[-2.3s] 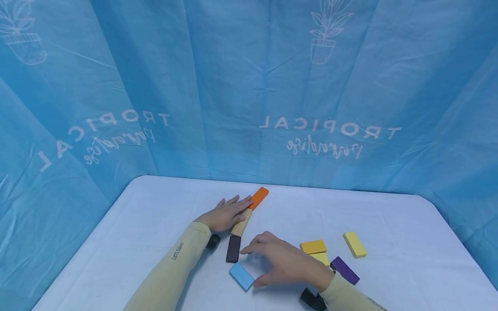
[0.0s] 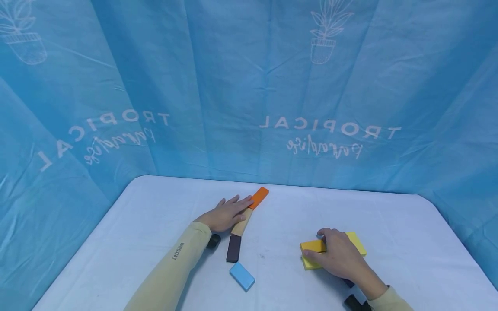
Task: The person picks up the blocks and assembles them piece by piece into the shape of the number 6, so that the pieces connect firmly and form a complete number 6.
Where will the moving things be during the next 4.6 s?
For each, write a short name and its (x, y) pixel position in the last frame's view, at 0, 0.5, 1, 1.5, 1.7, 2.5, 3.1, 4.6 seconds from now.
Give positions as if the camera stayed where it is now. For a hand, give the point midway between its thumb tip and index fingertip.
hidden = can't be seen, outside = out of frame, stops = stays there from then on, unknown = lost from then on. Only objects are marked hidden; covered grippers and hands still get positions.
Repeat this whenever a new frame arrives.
golden yellow block: (313, 246) (311, 243) (311, 242) (307, 242) (303, 245) (284, 263) (275, 276) (268, 278)
right hand: (305, 243) (304, 240) (303, 242) (299, 241) (295, 244) (276, 263) (268, 276) (262, 279)

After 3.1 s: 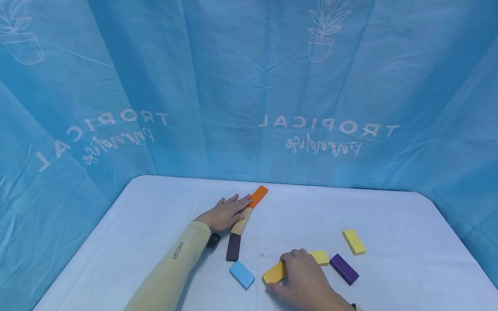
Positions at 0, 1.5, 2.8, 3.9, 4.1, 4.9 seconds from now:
right hand: (268, 274) (262, 277) (269, 262) (311, 247) (313, 249) (308, 259)

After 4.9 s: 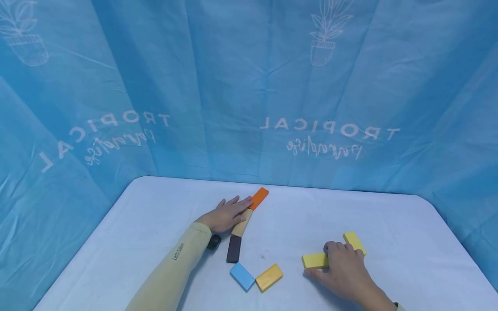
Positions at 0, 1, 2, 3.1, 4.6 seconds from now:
pale yellow block: (315, 260) (314, 260) (315, 258) (303, 250) (288, 254)
right hand: (308, 261) (305, 261) (306, 259) (292, 250) (279, 255)

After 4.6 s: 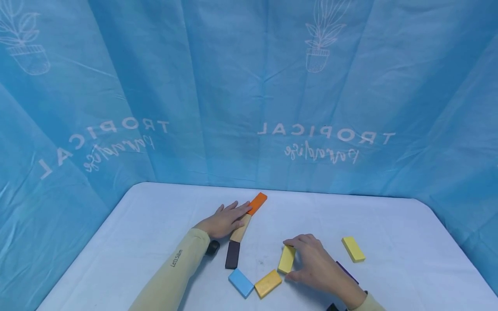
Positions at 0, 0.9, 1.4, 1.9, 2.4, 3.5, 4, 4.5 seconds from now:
right hand: (278, 261) (276, 261) (275, 261) (274, 261) (277, 259) (317, 238) (327, 236) (333, 242)

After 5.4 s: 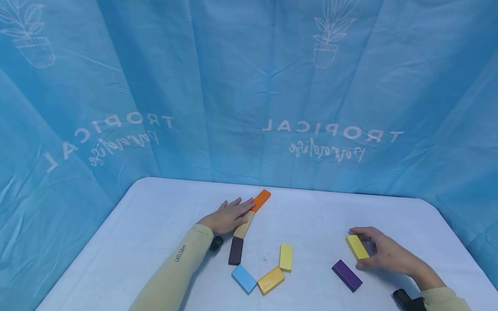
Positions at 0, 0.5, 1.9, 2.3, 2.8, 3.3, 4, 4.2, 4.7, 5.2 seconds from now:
pale yellow block: (357, 247) (356, 247) (339, 239) (328, 237) (315, 235) (305, 232) (292, 229) (289, 231) (282, 231) (279, 231)
right hand: (345, 246) (346, 246) (327, 238) (316, 235) (305, 233) (296, 230) (282, 228) (278, 229) (274, 229) (271, 230)

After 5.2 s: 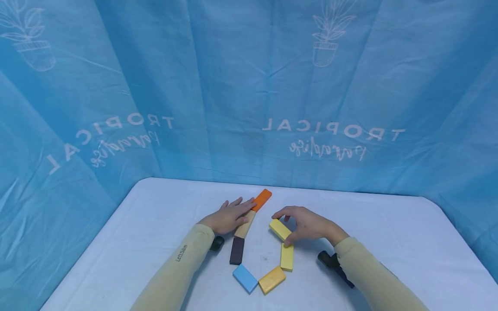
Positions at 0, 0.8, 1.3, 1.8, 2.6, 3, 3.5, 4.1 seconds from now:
right hand: (272, 230) (270, 230) (270, 231) (272, 229) (274, 228) (277, 226) (296, 229) (322, 241)

